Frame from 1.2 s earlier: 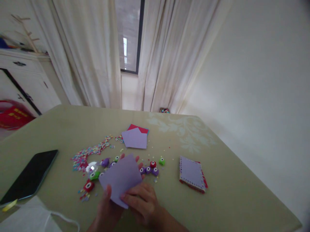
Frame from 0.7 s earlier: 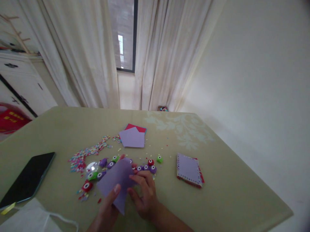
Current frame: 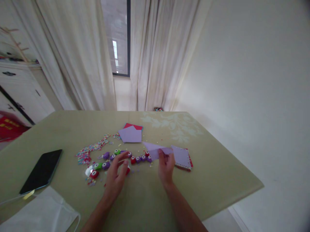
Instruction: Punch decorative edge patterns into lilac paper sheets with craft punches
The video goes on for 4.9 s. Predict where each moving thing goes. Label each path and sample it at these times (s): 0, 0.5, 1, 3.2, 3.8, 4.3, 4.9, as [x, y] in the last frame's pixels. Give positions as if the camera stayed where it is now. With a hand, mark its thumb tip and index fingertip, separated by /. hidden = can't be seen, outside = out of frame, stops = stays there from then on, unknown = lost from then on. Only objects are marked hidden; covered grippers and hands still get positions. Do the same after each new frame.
lilac paper sheet: [158, 151] [176, 156] [167, 156] [160, 132] [154, 129] [153, 158] [149, 168]
bunch of colorful craft punches: [119, 160] [123, 160] [126, 157] [121, 152] [124, 152] [124, 151] [120, 156]
left hand: [129, 161]/[130, 153] [151, 158]/[153, 150] [116, 160]/[112, 148] [133, 157]/[137, 153] [128, 165]/[128, 152] [126, 163]/[126, 153] unknown
right hand: [159, 151]/[159, 151] [182, 156]/[187, 163] [172, 155]/[171, 157] [160, 130]/[161, 130] [160, 132]/[153, 130] [160, 154]/[154, 155] [158, 165]/[154, 169]

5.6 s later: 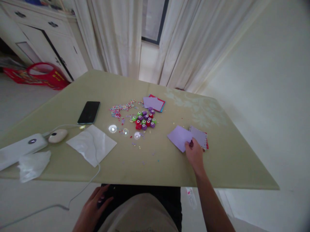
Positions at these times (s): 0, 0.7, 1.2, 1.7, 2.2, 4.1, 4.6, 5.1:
left hand: [111, 195]/[111, 186] [111, 187]/[112, 189] [109, 187]/[112, 190] [117, 167]/[126, 158] [157, 166]/[166, 164] [107, 142]/[104, 132] [129, 130]/[125, 120] [133, 142]/[135, 144]
right hand: [186, 141]/[187, 140] [179, 149]/[183, 142] [178, 149]/[180, 144] [175, 149]/[175, 144] [177, 153]/[178, 146] stops

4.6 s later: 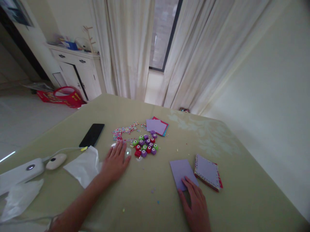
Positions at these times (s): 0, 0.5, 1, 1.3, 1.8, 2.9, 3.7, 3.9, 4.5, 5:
left hand: [129, 156]/[126, 144] [131, 172]/[133, 174] [140, 195]/[132, 215] [128, 168]/[129, 164] [162, 200]/[165, 203] [127, 160]/[131, 154] [130, 153]/[129, 148] [127, 147]/[126, 142] [128, 151]/[130, 146] [124, 146]/[127, 141]

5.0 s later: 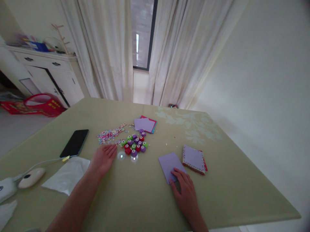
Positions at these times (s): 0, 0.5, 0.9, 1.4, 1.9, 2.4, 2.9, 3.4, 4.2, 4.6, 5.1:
lilac paper sheet: [172, 168] [172, 168] [172, 168] [172, 168] [172, 168] [172, 168] [172, 168] [172, 168] [163, 165] [160, 140] [164, 142]
red craft punch: [128, 150] [128, 150] [128, 150] [128, 150] [128, 150] [128, 150] [128, 150] [128, 150] [129, 157] [145, 142] [148, 146]
left hand: [111, 148]/[114, 143] [115, 145]/[118, 142] [113, 142]/[116, 139] [115, 141]/[118, 138] [113, 142]/[116, 138] [115, 155]/[118, 150] [111, 149]/[111, 144] [121, 151]/[119, 146] [130, 160]/[130, 154] [148, 146]/[143, 140] [147, 153]/[144, 147]
right hand: [172, 179]/[171, 173] [173, 179]/[172, 172] [172, 179]/[171, 172] [173, 179]/[172, 172] [172, 179]/[171, 172] [172, 179]/[171, 172] [172, 179]/[171, 172] [172, 179]/[172, 169] [172, 177]/[163, 166] [166, 141]/[163, 141] [164, 146]/[164, 144]

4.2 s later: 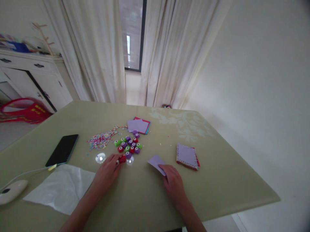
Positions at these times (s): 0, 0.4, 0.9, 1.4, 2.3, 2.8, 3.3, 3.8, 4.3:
lilac paper sheet: [158, 164] [154, 140] [157, 143] [151, 146] [157, 145] [158, 146] [157, 146] stops
red craft punch: [122, 159] [136, 144] [140, 152] [139, 149] [142, 154] stops
left hand: [124, 163]/[123, 156] [141, 147]/[137, 141] [141, 154]/[138, 148] [140, 153]/[137, 147] [143, 155]/[140, 151] stops
right hand: [167, 175]/[158, 165] [160, 141]/[157, 141] [158, 146]/[158, 144] [156, 146]/[160, 138] [160, 147]/[160, 145] [160, 147]/[161, 145] [160, 148]/[161, 145] [159, 148]/[160, 145] [157, 149]/[159, 145]

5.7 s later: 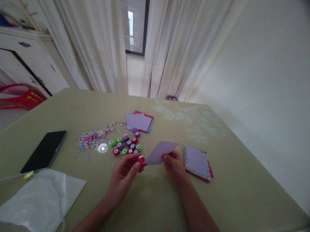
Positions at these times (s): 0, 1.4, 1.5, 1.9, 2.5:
lilac paper sheet: [160, 153] [159, 154] [158, 154] [152, 149] [151, 145]
left hand: [140, 161]/[140, 156] [148, 169]/[147, 159] [148, 168]/[146, 160] [146, 165]/[144, 159] [148, 168]/[146, 160]
right hand: [163, 156]/[164, 149] [155, 156]/[153, 146] [151, 158]/[151, 147] [147, 170]/[143, 156] [152, 157]/[144, 159]

